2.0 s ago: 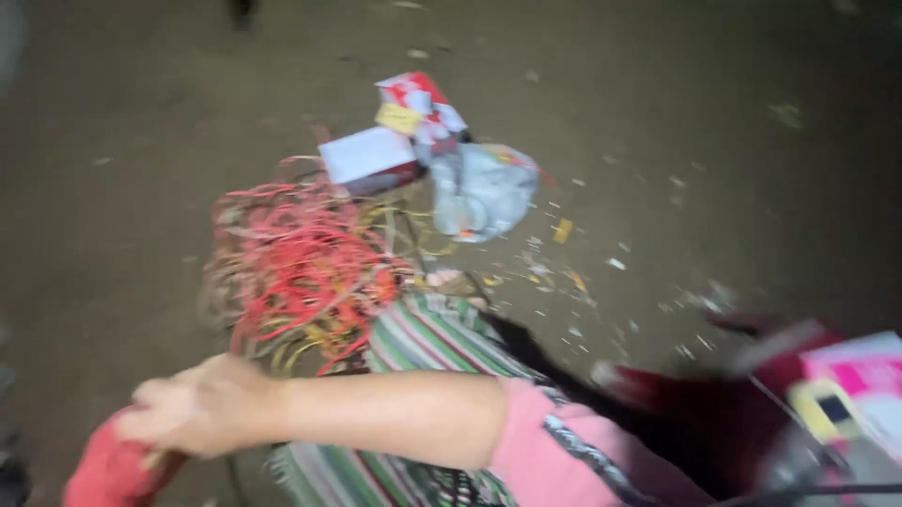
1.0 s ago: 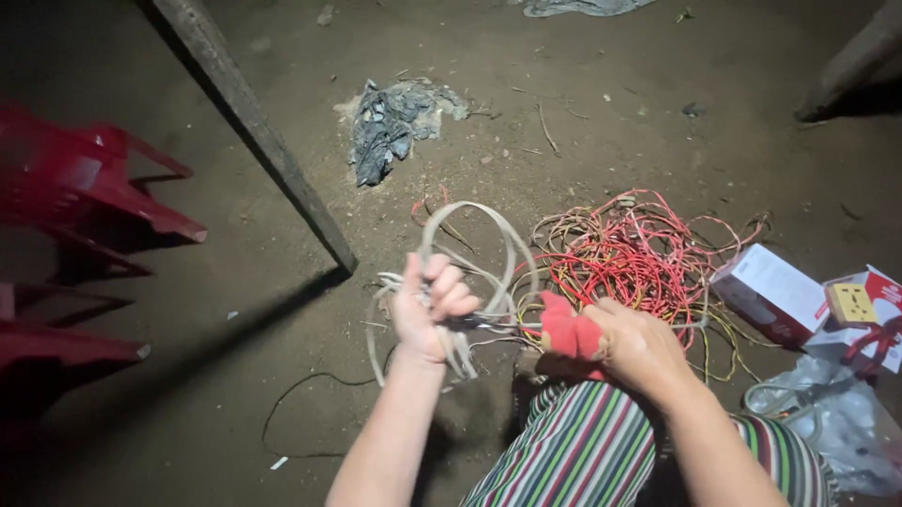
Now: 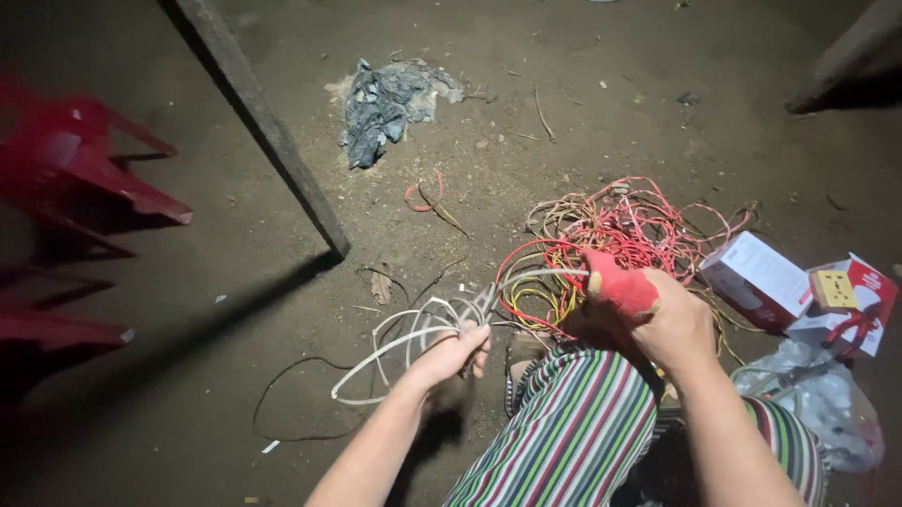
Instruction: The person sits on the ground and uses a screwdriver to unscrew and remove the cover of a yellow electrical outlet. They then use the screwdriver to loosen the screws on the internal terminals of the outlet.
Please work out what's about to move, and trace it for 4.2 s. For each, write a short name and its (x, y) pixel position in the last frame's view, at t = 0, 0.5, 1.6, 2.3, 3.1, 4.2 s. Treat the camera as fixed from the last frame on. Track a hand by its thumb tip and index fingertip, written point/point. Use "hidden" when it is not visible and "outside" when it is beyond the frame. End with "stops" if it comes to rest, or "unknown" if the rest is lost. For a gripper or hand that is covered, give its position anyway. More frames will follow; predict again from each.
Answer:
red cloth rag: (617, 287) (661, 259) (621, 336) (675, 303) (596, 252) (760, 374)
white cable bundle: (430, 335) (438, 303) (483, 318) (444, 300) stops
left hand: (489, 329)/(485, 352) (407, 298)/(428, 296) (502, 282)/(513, 289) (588, 326)/(583, 320) (734, 281)/(689, 281) (677, 290)/(654, 297)
right hand: (619, 295)/(627, 287) (680, 293)/(684, 273) (648, 349)/(635, 323) (667, 300)/(674, 307) (766, 367)/(771, 325) (817, 376)/(800, 378)

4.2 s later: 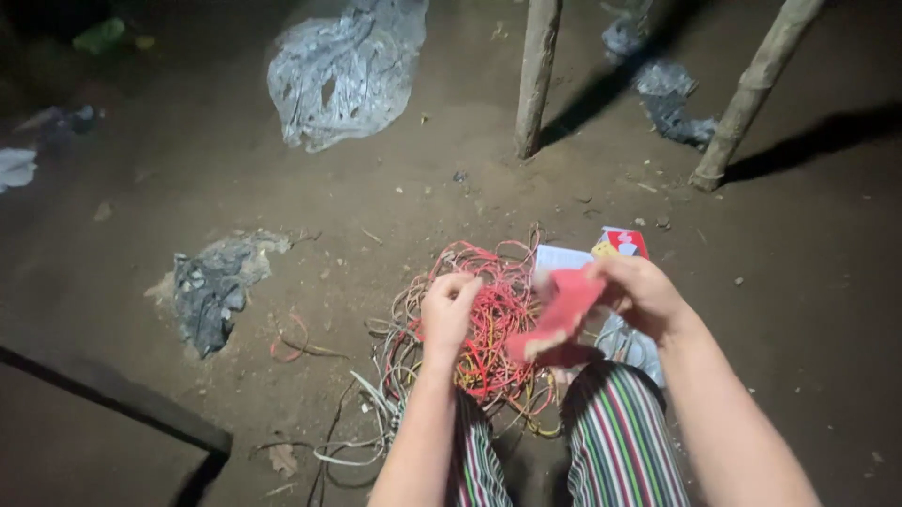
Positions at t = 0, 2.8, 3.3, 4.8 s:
red cloth rag: (561, 310) (563, 255) stops
yellow electrical outlet: (605, 252) (607, 283) (505, 291) (485, 299)
right hand: (581, 292)/(579, 299) (608, 300)/(626, 268) (519, 300)/(530, 279) (623, 372)/(636, 378)

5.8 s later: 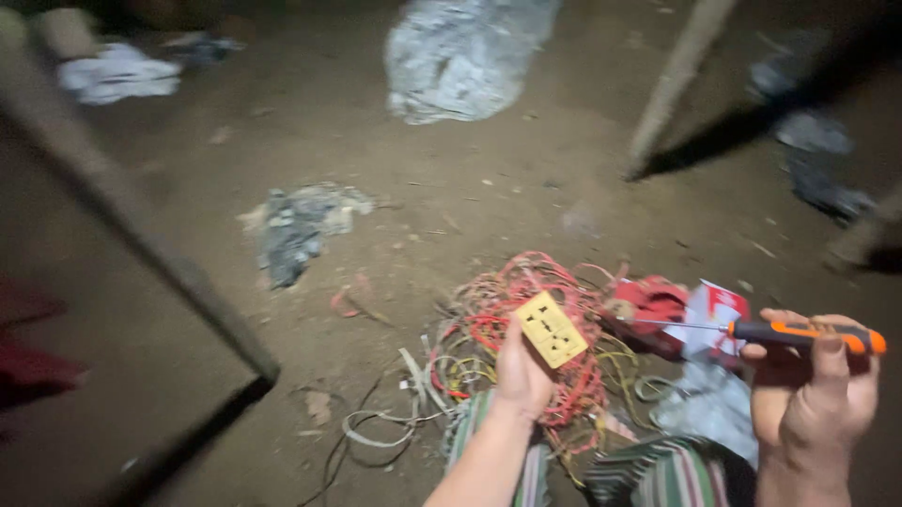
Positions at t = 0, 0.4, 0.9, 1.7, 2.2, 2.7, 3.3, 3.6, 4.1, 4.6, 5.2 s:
orange and black screwdriver: (768, 332) (689, 400) (647, 390) (634, 379) (645, 371) (647, 367) (640, 362) (633, 366) (647, 363) (641, 379) (630, 389)
left hand: (517, 316)/(550, 300) (504, 310)/(540, 301) (510, 305)/(531, 299) (520, 305)/(539, 304) (518, 302)/(543, 307) (520, 304)/(542, 309) (527, 306)/(543, 307) (532, 308)/(548, 309) (530, 304)/(549, 310) (522, 303)/(548, 304) (525, 303)/(537, 304)
right hand: (822, 339)/(823, 325) (697, 404)/(717, 381) (650, 398)/(676, 371) (629, 392)/(647, 358) (643, 396)/(673, 362) (651, 379)/(675, 347) (647, 375)/(693, 333) (634, 381)/(674, 343) (644, 376)/(697, 334) (627, 381)/(648, 341) (607, 390)/(612, 366)

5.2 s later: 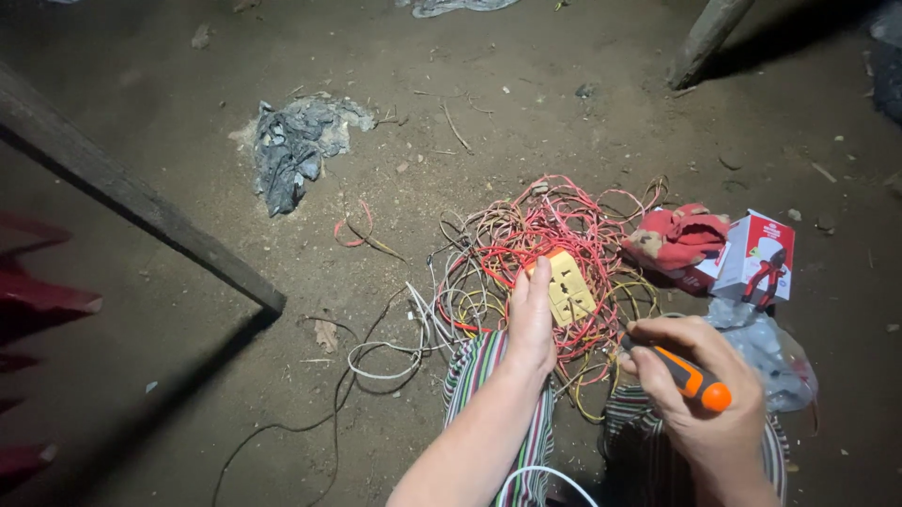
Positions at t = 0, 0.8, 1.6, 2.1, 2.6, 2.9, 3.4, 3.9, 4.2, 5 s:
orange and black screwdriver: (662, 361) (648, 398) (660, 331) (663, 324) (675, 335) (678, 333) (675, 324) (657, 350) (664, 345) (666, 347)
left hand: (539, 264)/(552, 264) (564, 268)/(569, 279) (551, 265)/(563, 274) stops
right hand: (636, 362)/(643, 335) (627, 404)/(601, 361) (639, 344)/(665, 313) (647, 339)/(705, 282) (661, 354)/(683, 334) (668, 343)/(687, 321) (668, 335)/(718, 302) (668, 383)/(663, 368) (641, 361)/(663, 324) (639, 360)/(667, 342)

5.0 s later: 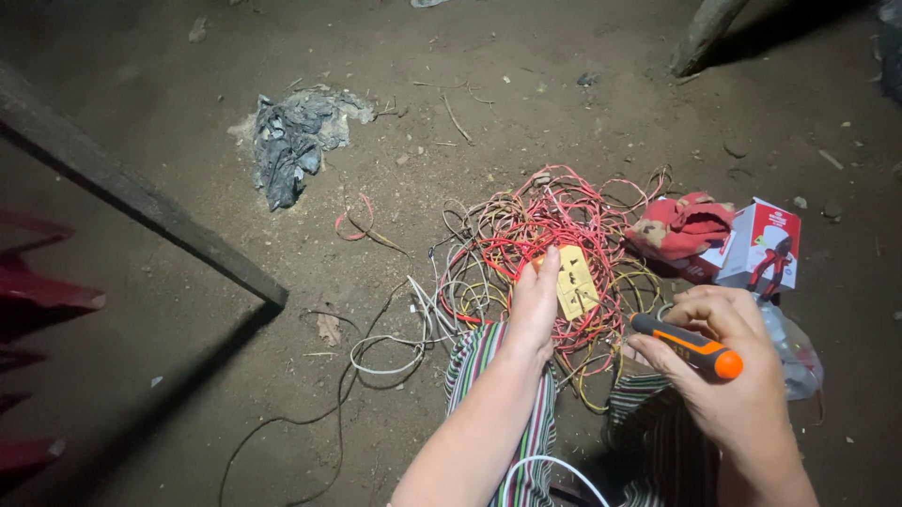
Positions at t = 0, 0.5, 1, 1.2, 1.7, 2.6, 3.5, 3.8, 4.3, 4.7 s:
orange and black screwdriver: (668, 337) (681, 309) (681, 315) (684, 322) (671, 330) (691, 301) (697, 299) stops
right hand: (641, 350)/(670, 331) (661, 334)/(692, 288) (669, 344)/(687, 310) (682, 317)/(685, 313) (663, 332)/(687, 337) (685, 312)/(716, 282) (698, 301)/(731, 269) (698, 319)/(771, 267) (699, 309)/(758, 272) (709, 320)/(787, 270)

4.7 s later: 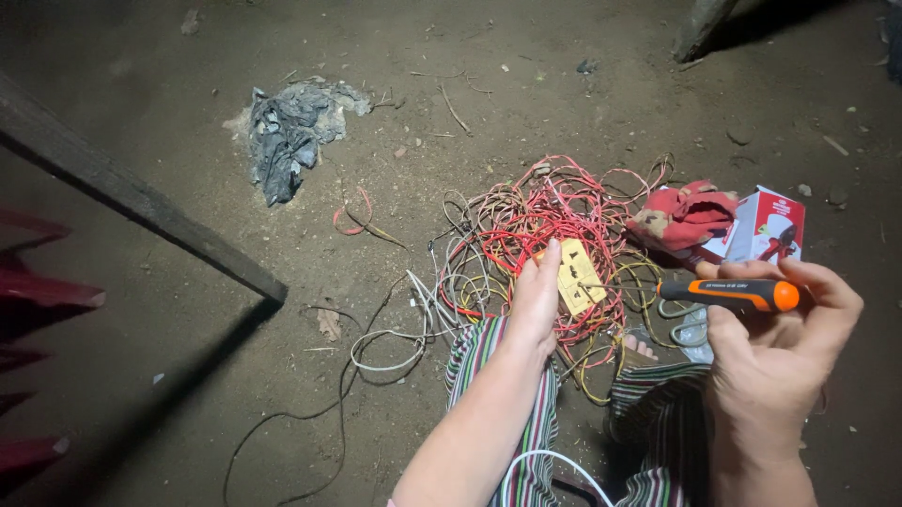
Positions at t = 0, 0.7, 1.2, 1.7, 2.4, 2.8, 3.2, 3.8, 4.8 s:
orange and black screwdriver: (702, 290) (703, 301) (699, 299) (696, 297) (695, 302) (701, 290) (692, 306) stops
right hand: (713, 316)/(795, 265) (713, 322)/(777, 282) (704, 325)/(778, 281) (703, 321)/(778, 282) (693, 303)/(743, 264) (697, 309)/(758, 260) (689, 327)/(735, 292) (709, 329)/(758, 286) (687, 326)/(736, 288)

